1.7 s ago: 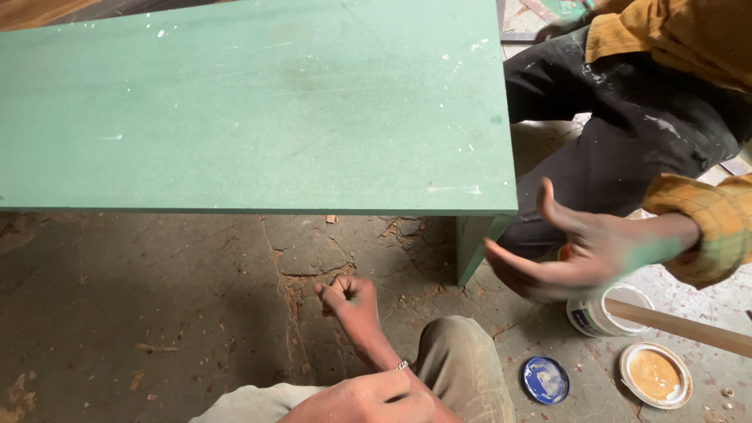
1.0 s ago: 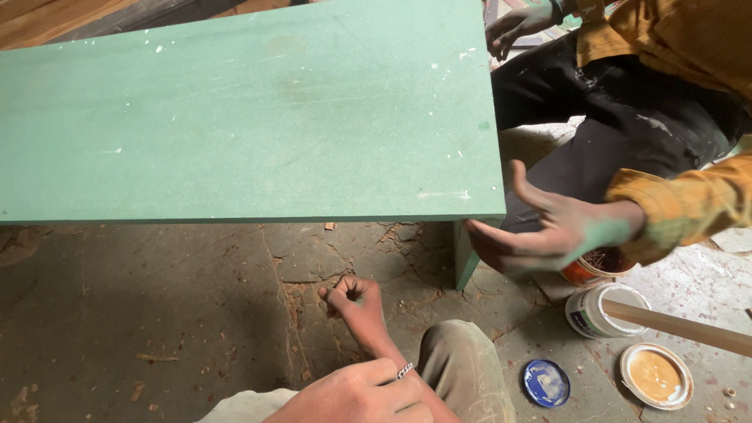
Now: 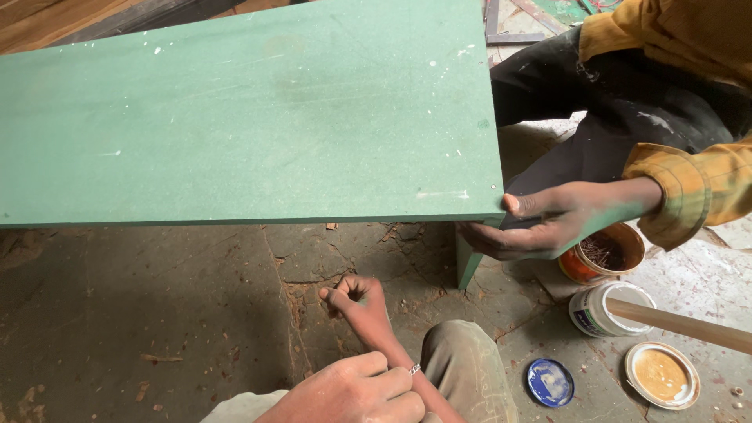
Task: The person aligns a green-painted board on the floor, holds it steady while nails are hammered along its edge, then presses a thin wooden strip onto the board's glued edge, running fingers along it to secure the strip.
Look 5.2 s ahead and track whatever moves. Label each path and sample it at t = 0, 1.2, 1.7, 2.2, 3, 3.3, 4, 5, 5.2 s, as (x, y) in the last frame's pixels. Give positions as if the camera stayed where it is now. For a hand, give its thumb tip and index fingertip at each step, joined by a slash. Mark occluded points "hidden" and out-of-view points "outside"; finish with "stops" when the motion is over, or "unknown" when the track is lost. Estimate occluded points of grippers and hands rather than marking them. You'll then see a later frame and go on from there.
small green board panel: hidden hidden hidden hidden hidden hidden (526, 16) (572, 162) (566, 209)
left hand: (393, 412)/(385, 416) (401, 244)/(407, 167) (407, 234)/(404, 145) (374, 246)/(414, 158) (391, 225)/(417, 139) (391, 217)/(417, 143) (390, 199)/(419, 146) (398, 213)/(419, 149) (488, 297)/(473, 206)
right hand: (325, 291)/(342, 309) (422, 273)/(426, 260) (376, 305)/(379, 302) (406, 314)/(406, 313) (588, 164)/(550, 155) (565, 149)/(524, 146) (574, 117)/(581, 110) (592, 211)/(624, 200) (567, 294)/(600, 285)

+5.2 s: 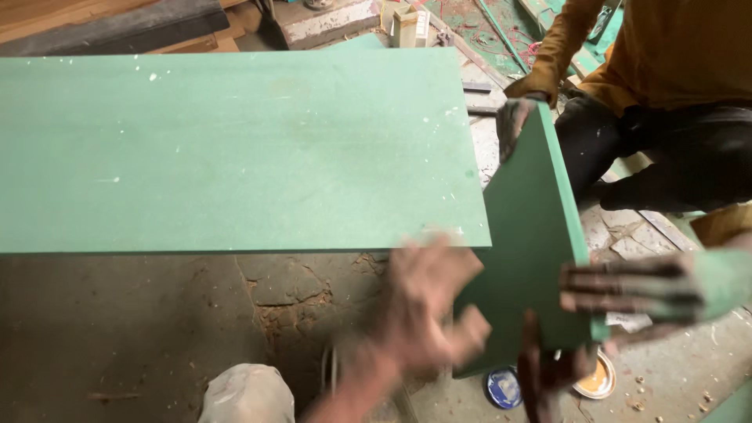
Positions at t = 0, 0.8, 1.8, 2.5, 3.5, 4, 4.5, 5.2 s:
small green board panel: (529, 241) (475, 286) (435, 316) (438, 309) (442, 310) (467, 335) (464, 330) (479, 359)
flat wooden glue stick: (582, 335) (582, 335) (580, 336) (575, 338) (591, 407) (575, 357) (424, 420) (573, 353)
left hand: (480, 313)/(468, 240) (418, 377)/(422, 324) (357, 363)/(346, 343) (351, 372)/(337, 346) (363, 355)/(349, 346) (416, 410)/(391, 397) (399, 412)/(386, 389) outside/(408, 410)
right hand: (528, 308)/(552, 300) (556, 227)/(549, 197) (568, 362)/(566, 337) (557, 333)/(549, 328) (591, 400)/(577, 391) (577, 378)/(575, 349) (429, 415)/(424, 394) (574, 351)/(567, 327)

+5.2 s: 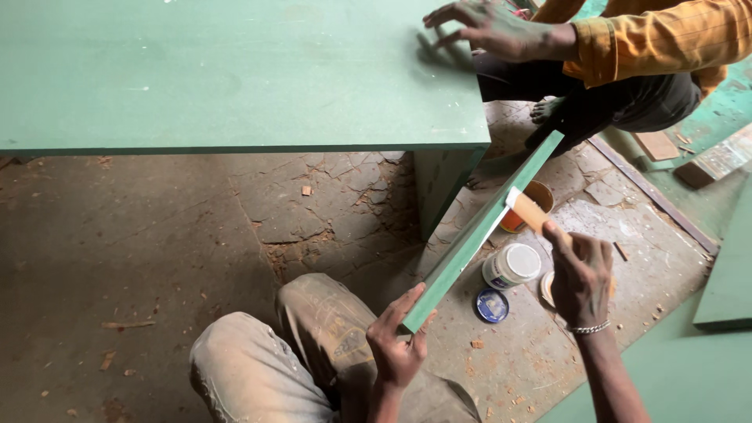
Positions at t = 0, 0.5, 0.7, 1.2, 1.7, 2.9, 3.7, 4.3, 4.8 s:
small green board panel: (479, 233) (485, 242) (483, 238) (485, 241) (487, 241) (486, 246) (484, 249) (481, 247) (480, 241)
flat wooden glue stick: (555, 233) (601, 217) (620, 211) (586, 195) (573, 224) (574, 271) (560, 295) (557, 301) (562, 316)
left hand: (430, 310)/(418, 286) (432, 322)/(426, 295) (433, 320)/(425, 293) (433, 324)/(427, 297) (427, 326)/(425, 298) (430, 328)/(426, 303) (427, 326)/(423, 302) (428, 325)/(420, 301) (432, 317)/(418, 296)
right hand: (554, 247)/(549, 224) (602, 225)/(586, 210) (624, 215)/(599, 205) (587, 221)/(588, 187) (577, 225)/(567, 208) (563, 268)/(560, 268) (556, 289)/(545, 282) (548, 300)/(551, 280) (553, 314)/(556, 295)

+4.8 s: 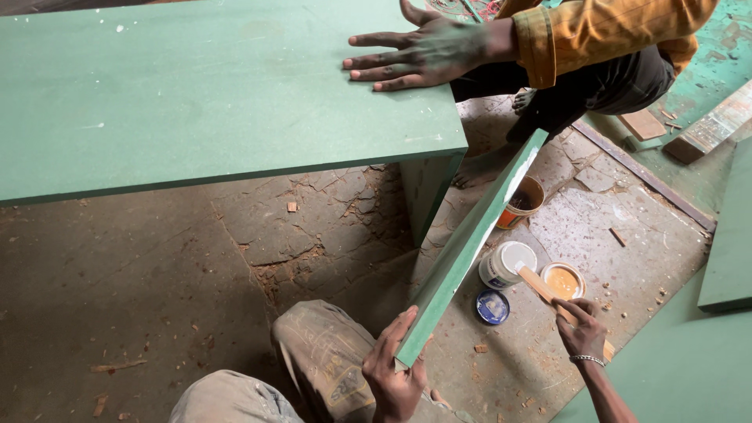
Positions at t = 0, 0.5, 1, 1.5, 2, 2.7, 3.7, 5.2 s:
small green board panel: (469, 249) (466, 243) (466, 244) (461, 239) (462, 240) (465, 241) (470, 248) (480, 237)
flat wooden glue stick: (564, 311) (553, 310) (546, 267) (455, 300) (530, 249) (481, 247) (557, 218) (536, 367)
left hand: (427, 334)/(409, 313) (426, 330)/(407, 310) (425, 331)/(407, 313) (414, 329)/(398, 311) (417, 329)/(399, 311) (418, 330)/(403, 312) (411, 337)/(410, 309) (428, 329)/(424, 291)
right hand: (554, 310)/(555, 291) (558, 312)/(554, 298) (547, 283)/(538, 267) (454, 311)/(454, 296) (530, 265)/(527, 245) (471, 279)/(477, 256) (558, 237)/(551, 214) (533, 372)/(508, 341)

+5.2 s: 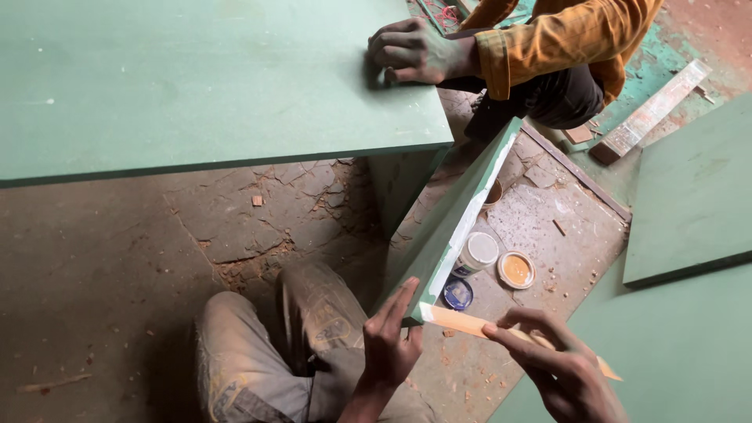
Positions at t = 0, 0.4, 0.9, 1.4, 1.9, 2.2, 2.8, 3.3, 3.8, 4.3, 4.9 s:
small green board panel: (461, 226) (463, 219) (455, 209) (452, 206) (452, 204) (454, 206) (456, 209) (455, 208) (455, 203) (455, 206) (454, 211)
flat wooden glue stick: (517, 340) (494, 297) (538, 271) (528, 334) (520, 282) (489, 323) (498, 293) (492, 339) (512, 249) (443, 243) (470, 213)
left hand: (413, 314)/(411, 278) (424, 312)/(420, 270) (418, 306)/(416, 261) (417, 304)/(412, 261) (416, 297)/(411, 258) (414, 303)/(410, 264) (418, 302)/(411, 263) (415, 300)/(410, 263) (413, 298)/(406, 262) (407, 300)/(406, 261) (404, 311)/(407, 264)
right hand: (513, 345)/(492, 319) (484, 307)/(481, 288) (531, 279)/(518, 248) (525, 347)/(484, 304) (506, 288)/(483, 256) (486, 339)/(462, 309) (492, 309)/(487, 282) (485, 352)/(465, 320) (501, 264)/(482, 235) (439, 253)/(449, 233) (466, 220)/(470, 205)

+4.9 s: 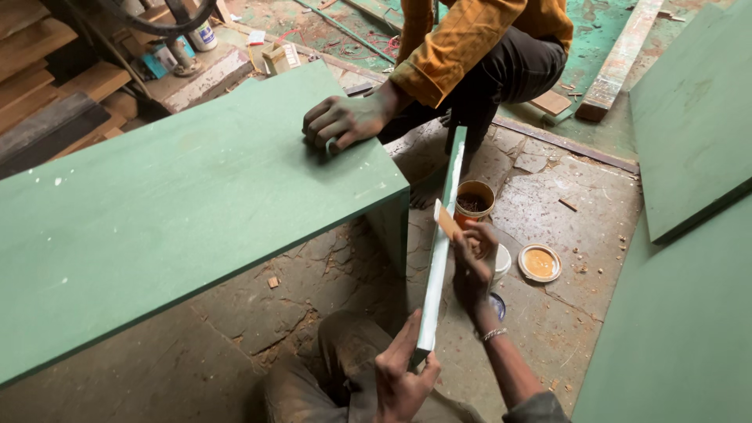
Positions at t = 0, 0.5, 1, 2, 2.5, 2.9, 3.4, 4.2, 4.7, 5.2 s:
small green board panel: (442, 241) (433, 249) (437, 255) (443, 263) stops
flat wooden glue stick: (458, 237) (503, 229) (538, 159) (526, 192) (519, 161) (518, 256) (523, 137) (529, 147) (521, 141) (534, 168)
left hand: (428, 353)/(414, 307) (420, 346)/(410, 309) (426, 345)/(411, 319) (424, 356)/(415, 329) (424, 346)/(421, 323) (425, 341)/(422, 320) (422, 353)/(420, 328) stops
right hand: (458, 244)/(454, 231) (501, 238)/(491, 225) (532, 172)/(498, 159) (521, 210)/(490, 190) (513, 175)/(483, 162) (521, 270)/(481, 249) (517, 143)/(490, 134) (523, 152)/(500, 147) (516, 144)/(492, 138) (529, 168)/(503, 155)

